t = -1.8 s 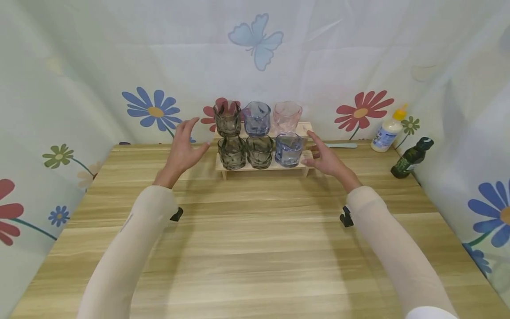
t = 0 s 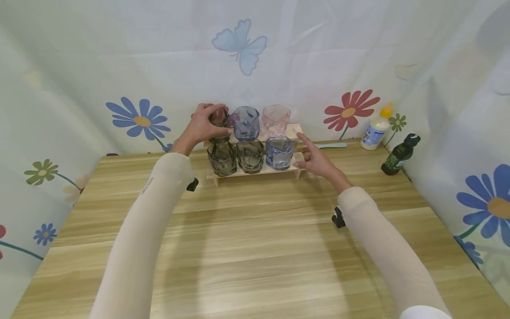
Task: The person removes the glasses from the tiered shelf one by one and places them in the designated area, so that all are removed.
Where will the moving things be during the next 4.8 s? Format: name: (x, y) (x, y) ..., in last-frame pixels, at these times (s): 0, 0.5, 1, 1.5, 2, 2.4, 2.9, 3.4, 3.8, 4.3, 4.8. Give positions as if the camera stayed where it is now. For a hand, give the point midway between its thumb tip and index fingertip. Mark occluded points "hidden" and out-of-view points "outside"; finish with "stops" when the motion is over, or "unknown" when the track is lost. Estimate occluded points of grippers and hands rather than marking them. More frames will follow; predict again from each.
smoky dark glass tumbler: (218, 122) (218, 123) (217, 122) (215, 123) (199, 122) (181, 129) (164, 140) (148, 154) (139, 164) (127, 175) (122, 181)
left hand: (224, 120) (224, 120) (224, 120) (220, 120) (204, 115) (186, 124) (170, 133) (155, 147) (148, 157) (136, 167) (130, 173)

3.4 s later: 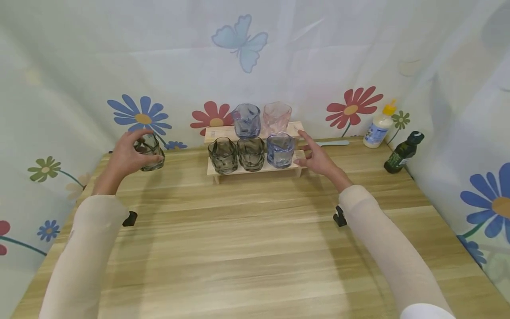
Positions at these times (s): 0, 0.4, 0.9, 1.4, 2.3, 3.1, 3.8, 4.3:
smoky dark glass tumbler: (149, 152) (140, 162) (128, 172) (123, 179) (117, 184) stops
left hand: (156, 145) (149, 155) (138, 164) (132, 170) (124, 177) (121, 176) (122, 162) (153, 147)

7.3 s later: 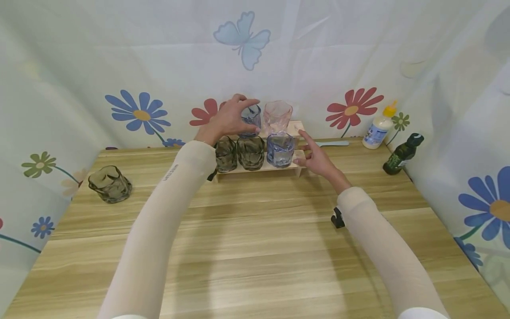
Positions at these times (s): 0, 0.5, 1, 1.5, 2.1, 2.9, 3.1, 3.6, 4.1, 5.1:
blue glass tumbler: (249, 120) (249, 119) (249, 119) (249, 120) (249, 120) (245, 115) (241, 114) (226, 114) (208, 120) (170, 144)
left hand: (255, 117) (256, 118) (257, 118) (256, 119) (257, 118) (252, 112) (248, 110) (234, 111) (215, 116) (178, 141)

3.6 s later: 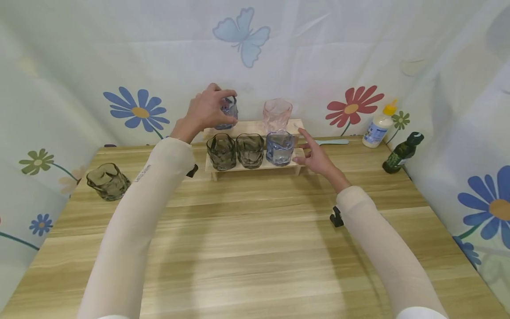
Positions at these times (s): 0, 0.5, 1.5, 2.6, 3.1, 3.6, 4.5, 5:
blue glass tumbler: (226, 112) (205, 118) (167, 142) (149, 167) (147, 176) (145, 179) stops
left hand: (233, 109) (215, 114) (177, 139) (161, 163) (159, 171) (155, 175) stops

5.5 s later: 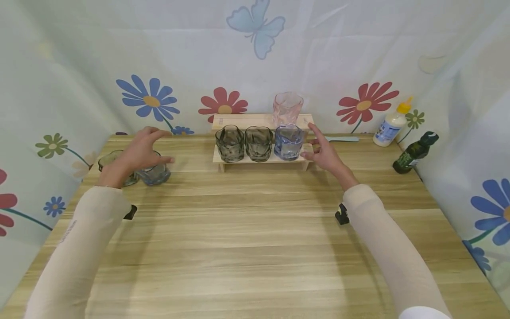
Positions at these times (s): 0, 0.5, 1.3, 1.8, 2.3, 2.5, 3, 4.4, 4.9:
left hand: (171, 148) (189, 127) (231, 114) (252, 111) (266, 110) (272, 109) (281, 110) (295, 110) (296, 111)

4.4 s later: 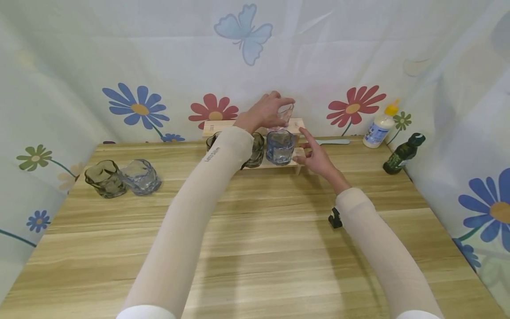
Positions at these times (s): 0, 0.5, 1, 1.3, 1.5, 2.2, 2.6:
pink glass tumbler: (280, 113) (279, 113) (278, 113) (278, 113) (277, 113) (266, 107) (249, 103)
left hand: (285, 114) (287, 116) (286, 117) (285, 117) (284, 116) (273, 105) (257, 100)

